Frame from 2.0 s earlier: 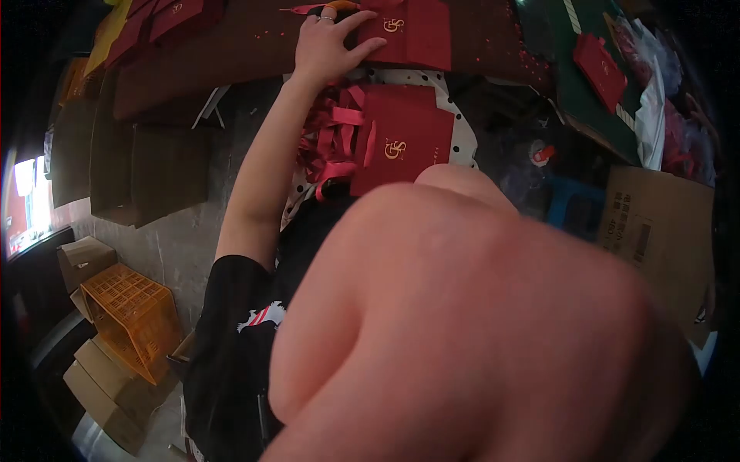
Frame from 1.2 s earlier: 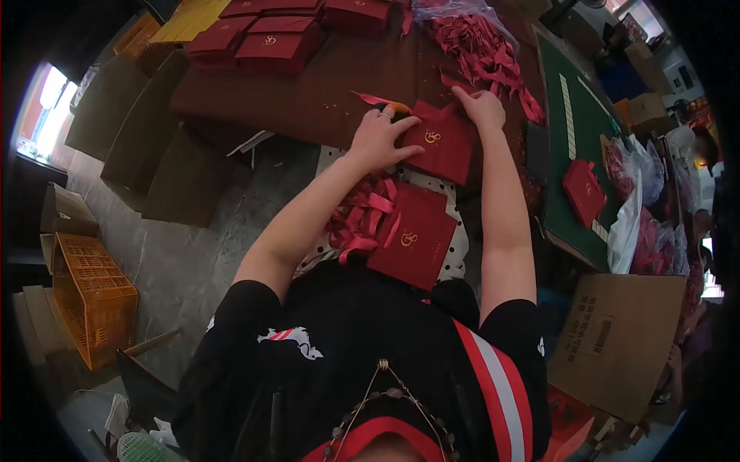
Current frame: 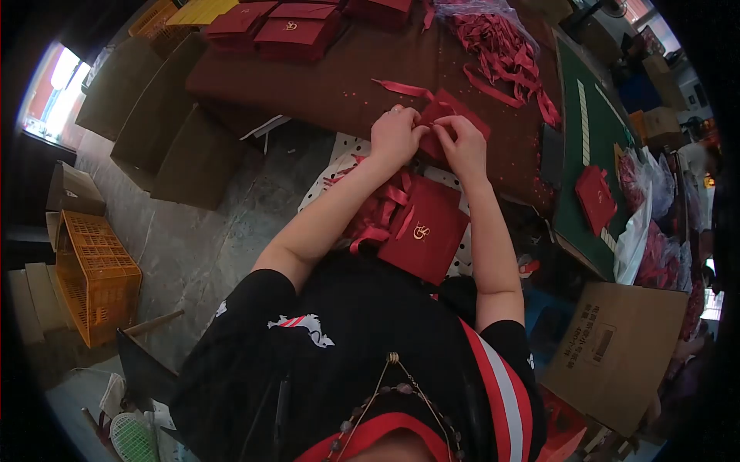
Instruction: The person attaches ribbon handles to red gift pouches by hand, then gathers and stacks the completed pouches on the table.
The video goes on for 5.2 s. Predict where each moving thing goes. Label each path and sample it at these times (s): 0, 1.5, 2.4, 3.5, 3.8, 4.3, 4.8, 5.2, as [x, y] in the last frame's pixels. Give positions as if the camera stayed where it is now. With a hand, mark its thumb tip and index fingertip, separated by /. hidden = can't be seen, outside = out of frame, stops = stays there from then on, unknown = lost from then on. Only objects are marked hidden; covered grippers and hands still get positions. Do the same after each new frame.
red gift pouch with gold logo: [454, 121] [446, 129] [449, 139] [428, 128] [421, 133] [422, 134] [427, 140] [429, 141]
orange and black hand tool: hidden [409, 105] [404, 120] [401, 114] [400, 112] [405, 113] [410, 118] [406, 107]
red ribbon: [407, 89] [400, 92] [393, 110] hidden hidden hidden hidden hidden
red ribbon: [490, 90] [490, 90] [482, 101] [506, 129] [499, 130] [492, 128] [495, 132] [495, 133]
left hand: [425, 130]/[413, 121] [420, 131]/[419, 129] [406, 148]/[423, 139] [414, 125]/[392, 100] [418, 129]/[404, 105] [417, 123]/[410, 102] [422, 130]/[417, 109] [422, 132]/[421, 110]
right hand: [438, 127]/[442, 124] [436, 142]/[449, 116] [489, 115]/[489, 111] [438, 111]/[440, 106] [428, 110]/[431, 108] [422, 113]/[427, 112] [430, 113]/[434, 113] [431, 113]/[435, 113]

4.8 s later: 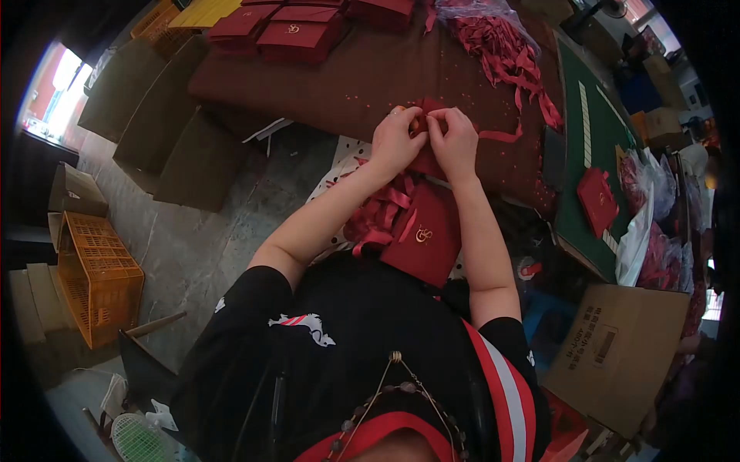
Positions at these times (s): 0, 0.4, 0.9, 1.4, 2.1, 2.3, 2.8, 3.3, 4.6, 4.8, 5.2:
red gift pouch with gold logo: [429, 143] [431, 145] [433, 150] [427, 150] [436, 147] [436, 142] [460, 145] [460, 132] [458, 127] [470, 127] [454, 116]
orange and black hand tool: [413, 121] [409, 110] [410, 120] [411, 129] [370, 72] [359, 57] hidden hidden hidden [412, 120] [414, 114]
red ribbon: [497, 135] [497, 136] [502, 137] [498, 136] [418, 107] [410, 97] [459, 129] [424, 99] [410, 98] [427, 97] [411, 96]
left hand: [425, 134]/[419, 112] [425, 136]/[423, 113] [425, 137]/[422, 111] [420, 140]/[419, 114] [390, 94]/[388, 92] [371, 83]/[375, 70] [439, 154]/[426, 127] [434, 145]/[417, 126] [413, 149]/[416, 131] [418, 142]/[425, 131] [416, 136]/[423, 128]
right hand: [432, 116]/[436, 117] [433, 116]/[437, 117] [438, 117]/[441, 110] [432, 120]/[442, 117] [440, 132]/[452, 119] [439, 130]/[451, 116] [499, 145]/[509, 155] [449, 136]/[450, 131] [429, 142]/[434, 142] [430, 138]/[437, 139] [430, 134]/[436, 134]

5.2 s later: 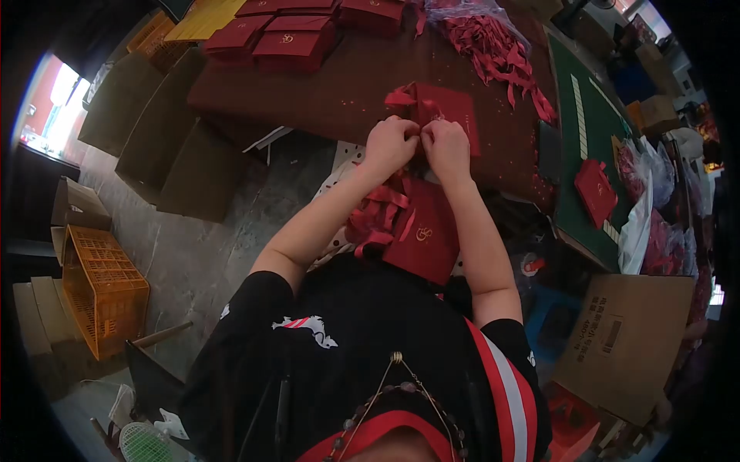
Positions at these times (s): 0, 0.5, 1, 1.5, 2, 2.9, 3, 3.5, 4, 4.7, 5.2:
red gift pouch with gold logo: [447, 115] [446, 118] [439, 123] [453, 122] [459, 125] [459, 125] [458, 125] [458, 126] [451, 141] [466, 129] hidden
thin stack of red pouches: [595, 192] [595, 192] [595, 192] [595, 192] [593, 191] [630, 167] [627, 154] [550, 116] [479, 146] [497, 135] [449, 233]
orange and black hand tool: [408, 116] [409, 110] [402, 109] [361, 101] [397, 130] [396, 88] [397, 85] hidden hidden [375, 95] [338, 154]
red ribbon: [405, 98] [403, 98] [399, 97] [422, 98] [422, 98] hidden hidden hidden hidden hidden hidden
left hand: [411, 137]/[418, 129] [421, 137]/[421, 128] [405, 135]/[404, 131] [378, 127]/[383, 106] [411, 168]/[420, 142] [419, 122]/[417, 99] [423, 116]/[420, 91] [439, 121]/[437, 92] [443, 114]/[452, 103] [402, 93]/[393, 82] [361, 160]/[359, 151]
right hand: [425, 134]/[431, 134] [432, 137]/[438, 133] [430, 144]/[462, 119] [439, 139]/[472, 124] [597, 194]/[606, 211] [633, 178]/[634, 171] [630, 167]/[629, 159] [566, 125]/[564, 116] [491, 140]/[489, 105] [507, 138]/[497, 132] [476, 232]/[473, 199]

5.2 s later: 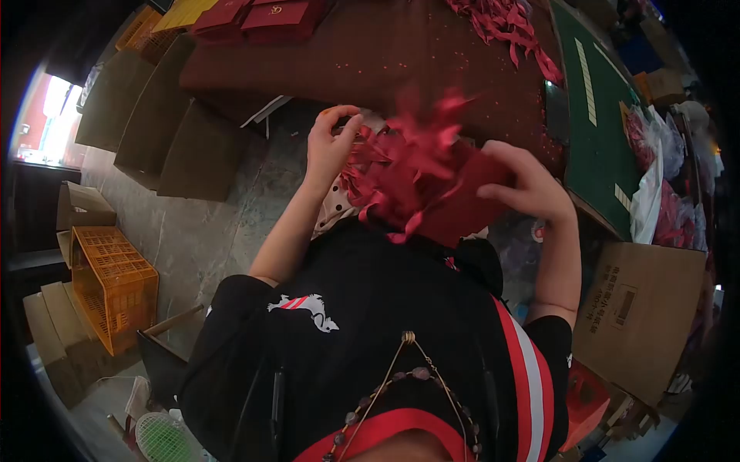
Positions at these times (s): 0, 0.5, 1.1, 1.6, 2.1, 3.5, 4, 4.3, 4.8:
thick stack of red pouches with ribbon handles: [399, 208] [421, 192] [425, 188] [469, 70] [451, 33] [459, 58] [455, 51] [454, 49] [461, 63]
thin stack of red pouches: [457, 191] [435, 190] hidden hidden hidden hidden hidden hidden hidden
orange and black hand tool: [335, 115] [323, 118] [320, 118] [401, 80] hidden hidden hidden hidden hidden
left hand: [360, 120]/[357, 112] [349, 120]/[344, 110] [340, 117]/[336, 107] [458, 169]/[391, 65] [424, 61]/[403, 28] [443, 81]/[420, 30] [441, 80]/[407, 19] [449, 78]/[403, 17] [456, 67]/[409, 29]
right hand: [485, 188]/[480, 154] [431, 185]/[423, 135] [437, 184]/[432, 157] [489, 94]/[446, 75] [412, 132]/[408, 127] [478, 16]/[488, 1] [479, 6]/outside [506, 13]/[483, 9] [521, 27]/[494, 15]

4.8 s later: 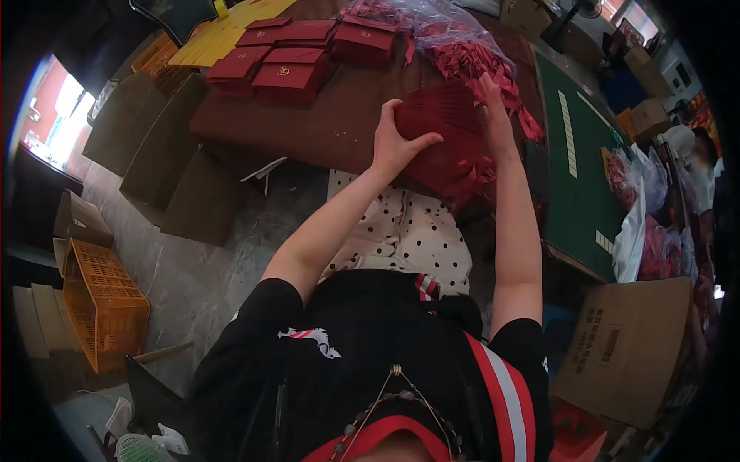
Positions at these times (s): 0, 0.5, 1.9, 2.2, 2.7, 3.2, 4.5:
thick stack of red pouches with ribbon handles: [444, 136] [430, 100] [439, 96] [438, 92] [437, 100] [439, 96] [449, 95]
left hand: [440, 140]/[400, 103] [431, 114]/[395, 75] [429, 123]/[406, 67] [403, 82]/[406, 67] [420, 68]/[421, 74] [418, 65]/[422, 73] [435, 120]/[426, 79]
right hand: [502, 95]/[478, 83] [441, 108]/[462, 74] [441, 122]/[473, 73] [441, 119]/[480, 73] [442, 127]/[472, 84] [442, 120]/[463, 80] [468, 102]/[487, 77]

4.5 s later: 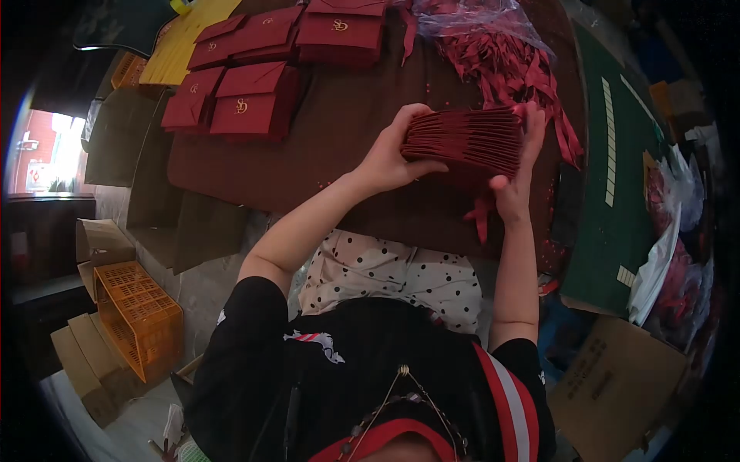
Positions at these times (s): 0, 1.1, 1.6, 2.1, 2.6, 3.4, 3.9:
thick stack of red pouches with ribbon handles: [462, 144] [437, 126] [462, 243] [468, 239] [641, 155] [613, 115] [616, 115]
orange and black hand tool: hidden hidden hidden hidden [418, 162] [383, 187] [387, 189]
left hand: [442, 175]/[430, 108] [436, 125]/[409, 90] [466, 250]/[480, 171] [487, 240]/[496, 175] [420, 176]/[419, 140] [394, 193]/[389, 167] [396, 193]/[392, 166]
right hand: [488, 176]/[523, 112] [545, 194]/[554, 180] [490, 282]/[530, 181] [503, 256]/[508, 228] [663, 181]/[651, 162] [627, 118]/[621, 118] [639, 112]/[635, 113]

